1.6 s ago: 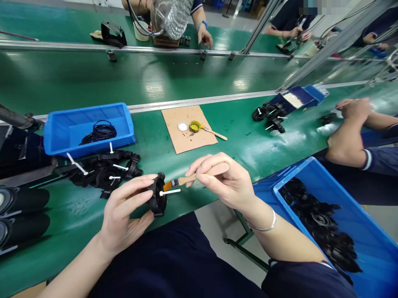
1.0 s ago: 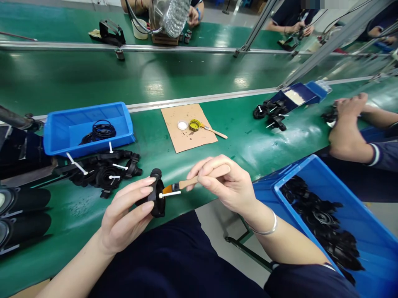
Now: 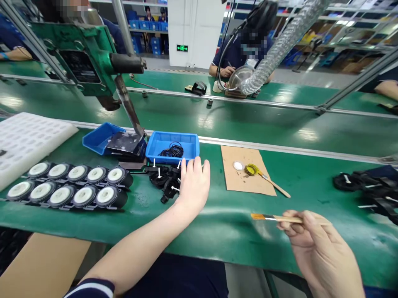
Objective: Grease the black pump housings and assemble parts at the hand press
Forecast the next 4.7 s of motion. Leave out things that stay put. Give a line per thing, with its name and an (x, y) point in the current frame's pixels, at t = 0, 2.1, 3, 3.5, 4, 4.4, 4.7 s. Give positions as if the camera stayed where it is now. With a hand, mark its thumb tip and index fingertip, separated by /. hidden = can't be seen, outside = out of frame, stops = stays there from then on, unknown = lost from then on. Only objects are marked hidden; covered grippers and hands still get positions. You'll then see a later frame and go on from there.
wooden-handled grease brush: (289, 219) (360, 183) (350, 215) (291, 234) (289, 211) (265, 209) (259, 211)
black pump housing with white shaft: hidden (327, 196) (314, 210) (261, 256) (212, 224) (216, 227) (210, 225)
left hand: (203, 175)/(207, 162) (225, 240)/(230, 231) (216, 241)/(228, 236) (256, 238)/(267, 244) (209, 212)/(217, 205) (211, 214)/(219, 210) (204, 207)/(217, 218)
right hand: (301, 214)/(299, 216) (336, 184)/(349, 186) (320, 216)/(329, 217) (276, 251)/(291, 255) (314, 211)/(283, 198) (271, 208)/(282, 207) (268, 209)/(272, 206)

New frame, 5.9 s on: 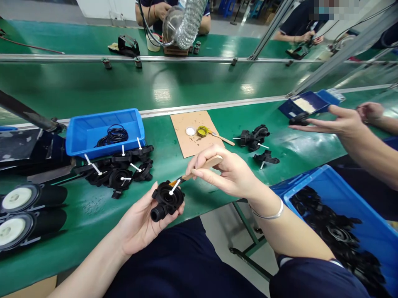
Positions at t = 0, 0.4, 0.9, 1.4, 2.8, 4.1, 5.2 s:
wooden-handled grease brush: (198, 170) (199, 171) (202, 174) (200, 176) (205, 185) (215, 170) (270, 156)
black pump housing with white shaft: (167, 199) (172, 202) (174, 201) (173, 201) (165, 197) (167, 187) (154, 156)
black pump housing with white shaft: (266, 158) (266, 158) (266, 158) (266, 158) (266, 158) (266, 158) (239, 174)
left hand: (161, 185)/(179, 191) (166, 186)/(182, 189) (170, 190)/(180, 189) (168, 188)/(178, 188) (171, 211)/(163, 187) (173, 193)/(171, 171) (213, 211)/(212, 173)
right hand: (196, 174)/(198, 169) (197, 175)/(203, 169) (198, 177)/(207, 172) (197, 178)/(203, 175) (203, 190)/(215, 187) (222, 162)/(226, 163) (280, 165)/(268, 156)

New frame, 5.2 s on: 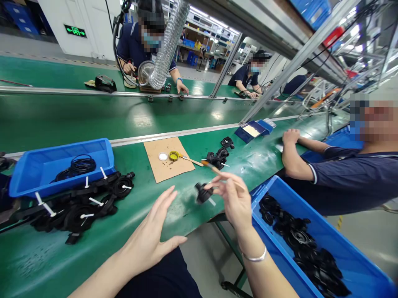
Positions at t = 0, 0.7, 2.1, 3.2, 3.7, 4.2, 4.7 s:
wooden-handled grease brush: (221, 175) (180, 149) (189, 150) (194, 156) (157, 185) (153, 188) (160, 190)
black pump housing with white shaft: (204, 193) (144, 208) (148, 209) (142, 209) (134, 219) stops
left hand: (180, 234)/(177, 195) (138, 198)/(153, 193) (145, 204)/(157, 195) (137, 202)/(151, 195) (128, 207)/(147, 208) stops
right hand: (228, 182)/(220, 175) (178, 140)/(179, 148) (195, 140)/(198, 144) (197, 153)/(202, 151) (161, 184)/(165, 178) (158, 185)/(160, 180) (160, 193)/(160, 190)

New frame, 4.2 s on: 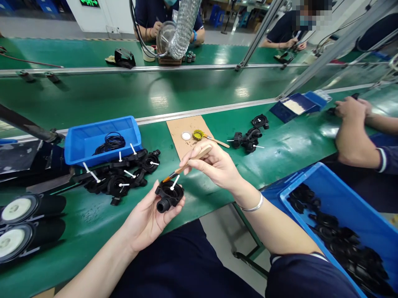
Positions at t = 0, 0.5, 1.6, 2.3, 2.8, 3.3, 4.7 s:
wooden-handled grease brush: (187, 166) (193, 168) (201, 178) (201, 186) (198, 183) (199, 185) (247, 128)
black pump housing with white shaft: (169, 195) (169, 194) (172, 195) (165, 197) (161, 199) (162, 197) hidden
left hand: (160, 183)/(178, 185) (162, 183)/(177, 185) (174, 197)/(169, 178) (176, 212)/(159, 183) (169, 216)/(155, 190) (161, 203)/(162, 199) (161, 176)/(166, 167)
right hand: (192, 163)/(194, 158) (193, 171)/(194, 168) (197, 180)/(202, 176) (198, 189)/(203, 181) (198, 188)/(207, 185) (197, 187)/(204, 181) (242, 128)/(241, 125)

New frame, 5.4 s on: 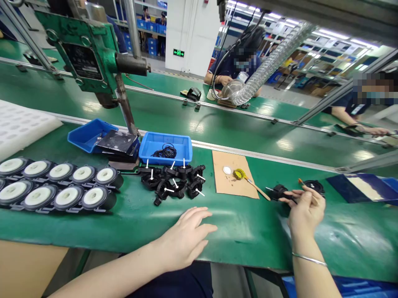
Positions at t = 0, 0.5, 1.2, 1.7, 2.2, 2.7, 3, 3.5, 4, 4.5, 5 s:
wooden-handled grease brush: (308, 190) (273, 232) (287, 219) (253, 212) (252, 215) (243, 215) (242, 215) (245, 215) (249, 219) (253, 222) (255, 229)
black pump housing with white shaft: (279, 195) (230, 215) (207, 239) (200, 230) (198, 228) (197, 228) (200, 230) (200, 230) (207, 232) (208, 230) (207, 225)
left hand: (203, 242)/(216, 230) (239, 228)/(236, 209) (211, 231)/(213, 211) (203, 218)/(210, 212) (199, 213)/(208, 218) (195, 210)/(208, 217) (199, 211)/(212, 219) (200, 210)/(213, 221) (210, 217)/(215, 219) (217, 228)/(211, 213) (221, 240)/(211, 207)
right hand: (306, 190)/(306, 188) (267, 246)/(267, 235) (298, 224)/(281, 208) (265, 213)/(268, 213) (259, 218)/(262, 214) (247, 220)/(252, 216) (246, 220)/(251, 214) (245, 222)/(250, 217) (246, 221)/(253, 218) (250, 224)/(258, 220) (250, 231)/(261, 235)

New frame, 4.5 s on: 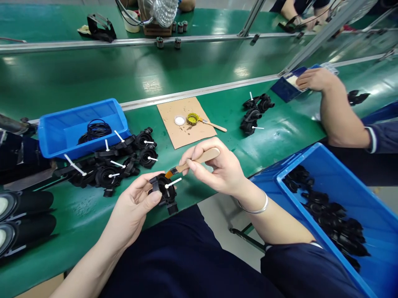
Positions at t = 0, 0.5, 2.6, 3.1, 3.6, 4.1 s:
wooden-handled grease brush: (192, 164) (194, 170) (187, 185) (213, 156) (227, 156) (219, 157)
black pump housing with white shaft: (164, 191) (160, 187) (152, 192) (153, 183) (149, 192) (133, 197)
left hand: (163, 188)/(163, 173) (169, 197)/(155, 170) (148, 201)/(150, 213) (160, 189)/(154, 170) (155, 199)/(151, 176) (140, 201)/(133, 181)
right hand: (190, 167)/(195, 159) (190, 174)/(200, 173) (189, 174)/(195, 172) (219, 150)/(223, 151) (230, 151)/(230, 151) (223, 152)/(223, 151)

